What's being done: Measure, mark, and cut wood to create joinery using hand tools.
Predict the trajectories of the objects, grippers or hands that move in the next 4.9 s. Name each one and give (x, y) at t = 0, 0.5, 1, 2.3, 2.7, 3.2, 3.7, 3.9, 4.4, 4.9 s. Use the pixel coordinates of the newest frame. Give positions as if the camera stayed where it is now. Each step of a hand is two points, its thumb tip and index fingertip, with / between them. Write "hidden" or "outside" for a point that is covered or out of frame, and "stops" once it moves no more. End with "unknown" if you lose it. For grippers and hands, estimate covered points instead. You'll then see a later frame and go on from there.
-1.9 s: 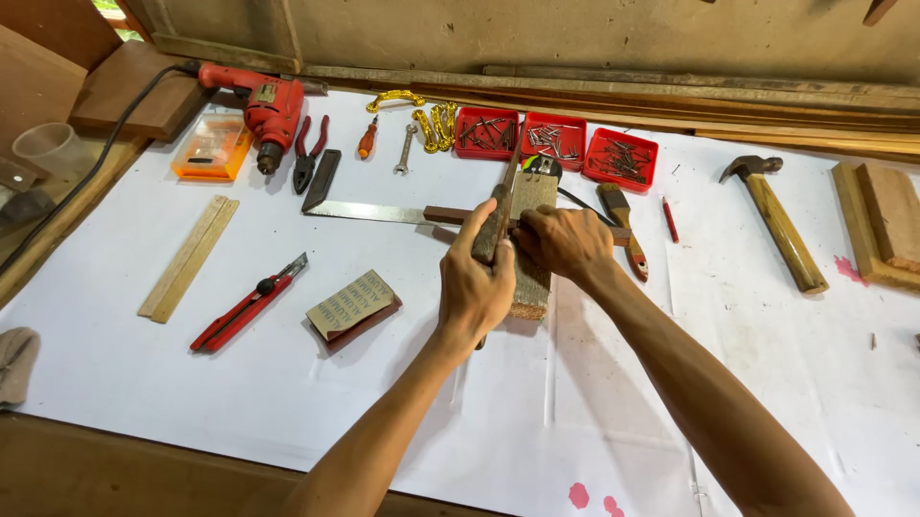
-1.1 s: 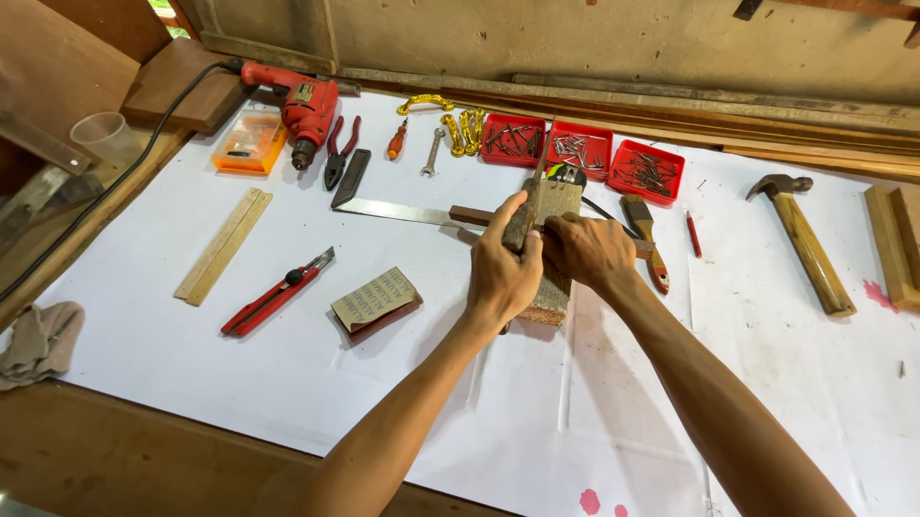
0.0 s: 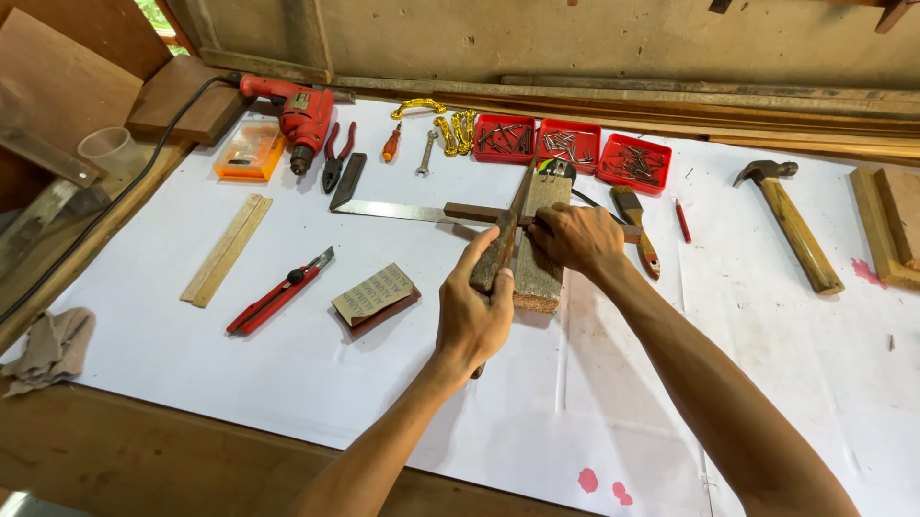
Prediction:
hand saw: (509, 233) (506, 224) (506, 226) (508, 206) (509, 210) (510, 215) (501, 198) (505, 194) (769, 229) outside
dark notched wood strip: (532, 223) (528, 222) (530, 220) (525, 225) (529, 211) (536, 207) (530, 217) (531, 218) (573, 221) (573, 221)
left hand: (503, 272)/(495, 230) (498, 278)/(488, 232) (498, 276)/(490, 234) (503, 252)/(492, 210) (500, 272)/(490, 228) (501, 265)/(493, 220) (481, 261)/(477, 211) (482, 262)/(479, 208) (756, 368)/(751, 276) outside
right hand: (529, 227)/(546, 229) (525, 227)/(543, 230) (528, 225)/(546, 224) (517, 230)/(539, 230) (524, 216)/(544, 217) (529, 211)/(549, 213) (533, 227)/(543, 202) (543, 215)/(552, 185) (782, 230)/(750, 241) outside

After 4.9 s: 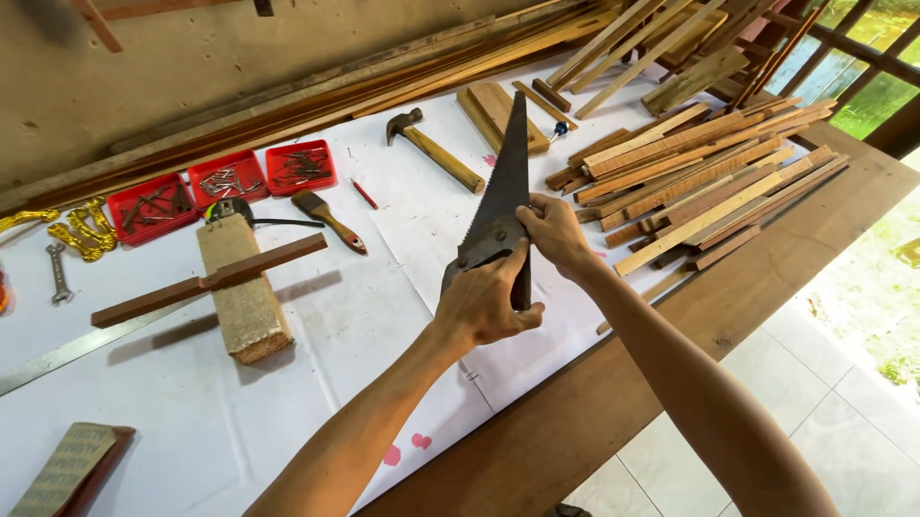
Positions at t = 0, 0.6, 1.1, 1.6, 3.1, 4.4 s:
hand saw: (503, 208) (520, 232) stops
left hand: (539, 309)/(518, 241) (564, 312)/(542, 279) (410, 295)/(403, 281) (247, 333)/(235, 329) (185, 291)/(179, 281) (183, 291)/(181, 277)
right hand: (518, 207)/(509, 209) (535, 237)/(544, 221) (431, 256)/(426, 235) (251, 291)/(237, 267) (231, 276)/(225, 263) (227, 271)/(219, 258)

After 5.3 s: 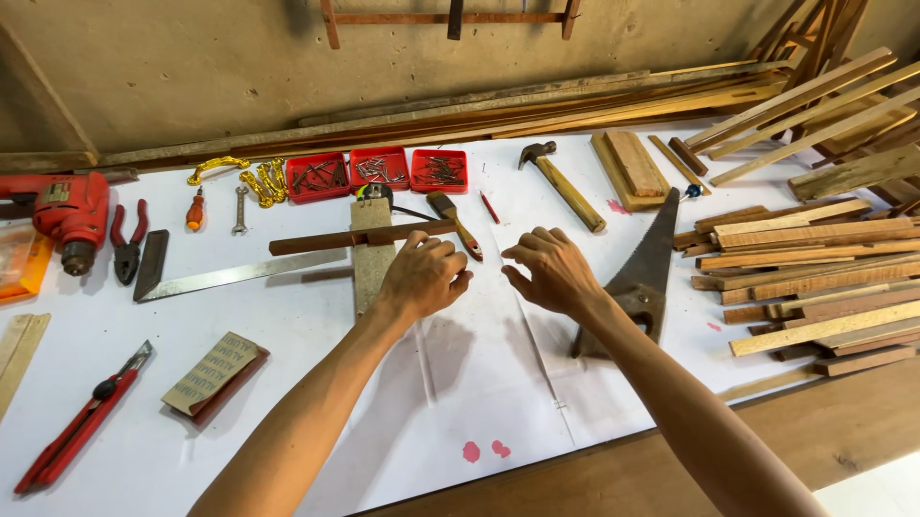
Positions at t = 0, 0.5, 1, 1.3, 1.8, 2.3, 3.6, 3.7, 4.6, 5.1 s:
claw hammer: (563, 187) (563, 187) (557, 168) (559, 168) (543, 175) (379, 261) (258, 412) (257, 412) (265, 355) (265, 355)
left hand: (467, 274)/(454, 272) (532, 257)/(525, 240) (559, 187)/(551, 177) (553, 179)/(548, 173) (539, 149)/(534, 159) (377, 207)/(382, 219) (273, 351)/(257, 372) (276, 351)/(256, 365) (408, 285)/(390, 262) (451, 251)/(439, 230)
right hand: (505, 270)/(507, 258) (558, 239)/(558, 227) (568, 197)/(571, 181) (564, 185)/(567, 167) (552, 199)/(555, 169) (393, 243)/(385, 188) (281, 332)/(269, 312) (283, 330)/(269, 314) (434, 273)/(413, 238) (472, 239)/(461, 201)

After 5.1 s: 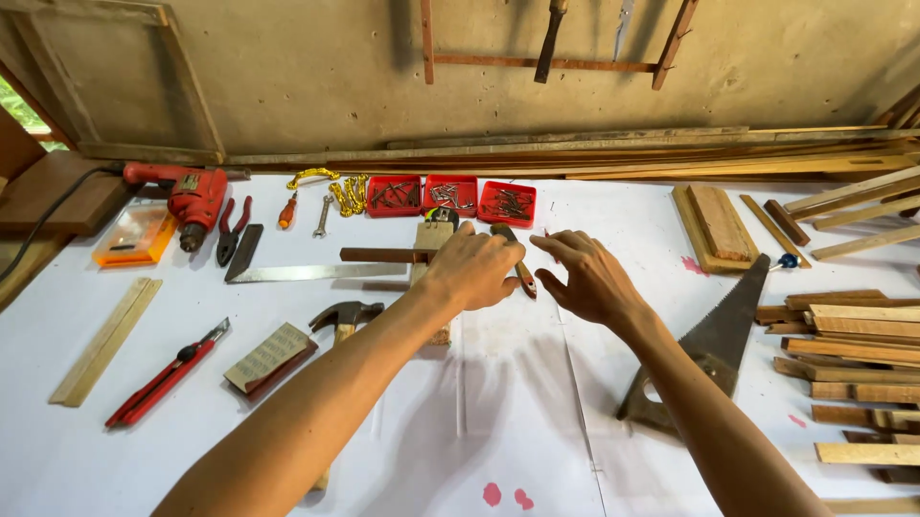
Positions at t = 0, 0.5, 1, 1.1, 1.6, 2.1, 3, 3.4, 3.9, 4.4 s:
wood-handled chisel: (552, 29) (552, 29) (552, 29) (552, 29) outside outside outside (554, 80) (518, 130) (453, 242)
left hand: (516, 284)/(509, 262) (495, 236)/(494, 217) (534, 108)/(529, 102) (533, 88)/(529, 85) (530, 61)/(533, 51) (533, 52)/(535, 48) (516, 30)/(524, 23) (506, 129)/(508, 121) (464, 191)/(466, 182) (398, 282)/(405, 279)
right hand: (539, 276)/(533, 238) (535, 225)/(528, 198) (540, 106)/(539, 75) (538, 85)/(538, 50) (530, 60)/(538, 18) (529, 59)/(543, 6) (532, 66)/(558, 9) (531, 141)/(536, 101) (504, 198)/(499, 154) (436, 295)/(436, 264)

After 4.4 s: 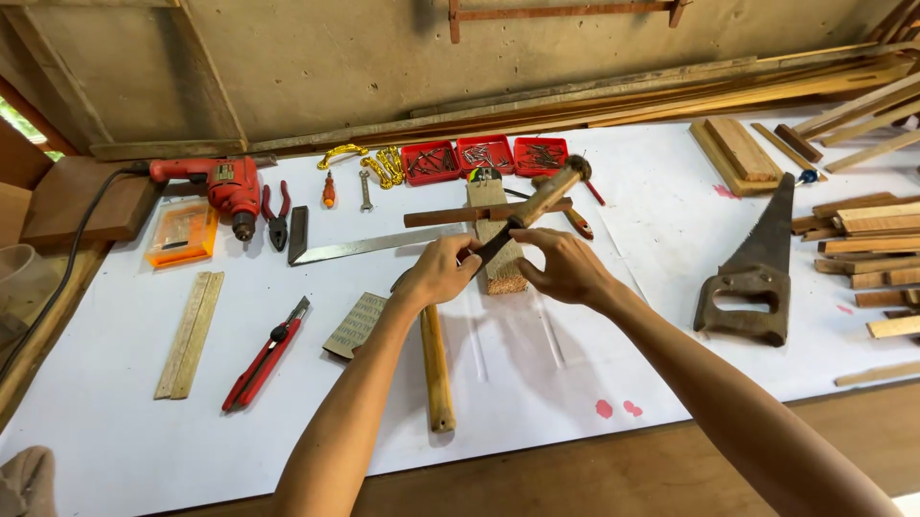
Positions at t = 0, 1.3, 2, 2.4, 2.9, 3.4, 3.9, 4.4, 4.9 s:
dark notched wood strip: (486, 213) (492, 223) (478, 194) (582, 174) (645, 272) (649, 257) (618, 212) stops
wood-handled chisel: (532, 210) (550, 227) stops
left hand: (477, 257)/(480, 254) (483, 238)/(479, 234) (470, 203)/(464, 191) (559, 198)/(551, 194) (664, 278)/(644, 281) (673, 260)/(652, 260) (641, 220)/(621, 218) (630, 205)/(618, 213) (637, 248)/(622, 253)
right hand: (520, 264)/(513, 234) (522, 221)/(518, 213) (506, 201)/(495, 192) (588, 194)/(580, 172) (657, 260)/(641, 252) (666, 251)/(641, 236) (635, 218)/(616, 196) (636, 211)/(617, 193) (648, 224)/(634, 209)

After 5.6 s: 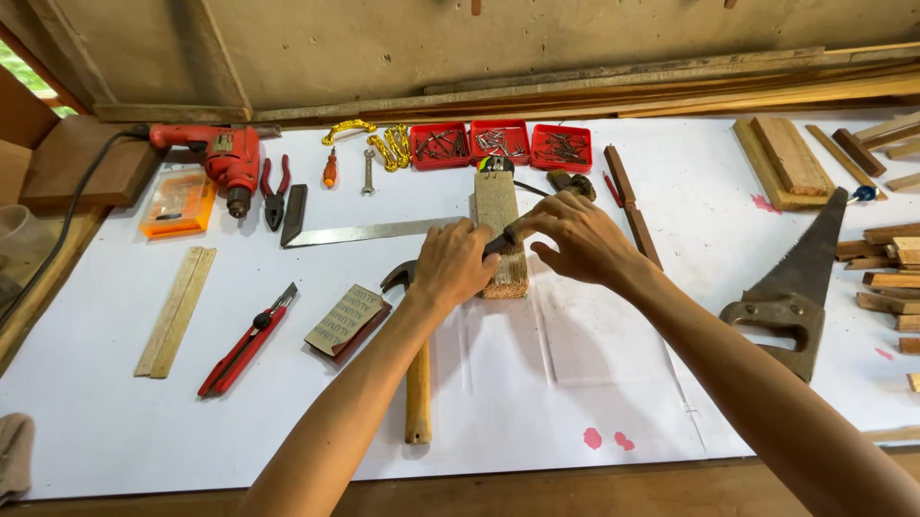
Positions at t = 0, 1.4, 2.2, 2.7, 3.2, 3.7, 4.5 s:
claw hammer: (418, 359) (418, 359) (433, 294) (532, 246) (588, 210) (575, 250) (605, 276)
wood-handled chisel: (515, 233) (508, 212) (592, 143) (726, 175) (712, 188) (700, 234) (700, 232)
left hand: (497, 259)/(484, 239) (483, 258)/(485, 266) (464, 254)/(446, 245) (563, 223)/(552, 216) (605, 215)/(589, 219) (622, 257)/(612, 241) (680, 285)/(644, 276)
right hand: (532, 247)/(517, 232) (491, 228)/(496, 227) (571, 172)/(575, 166) (682, 195)/(690, 186) (672, 204)/(677, 184) (668, 234)/(668, 211) (671, 231)/(662, 216)

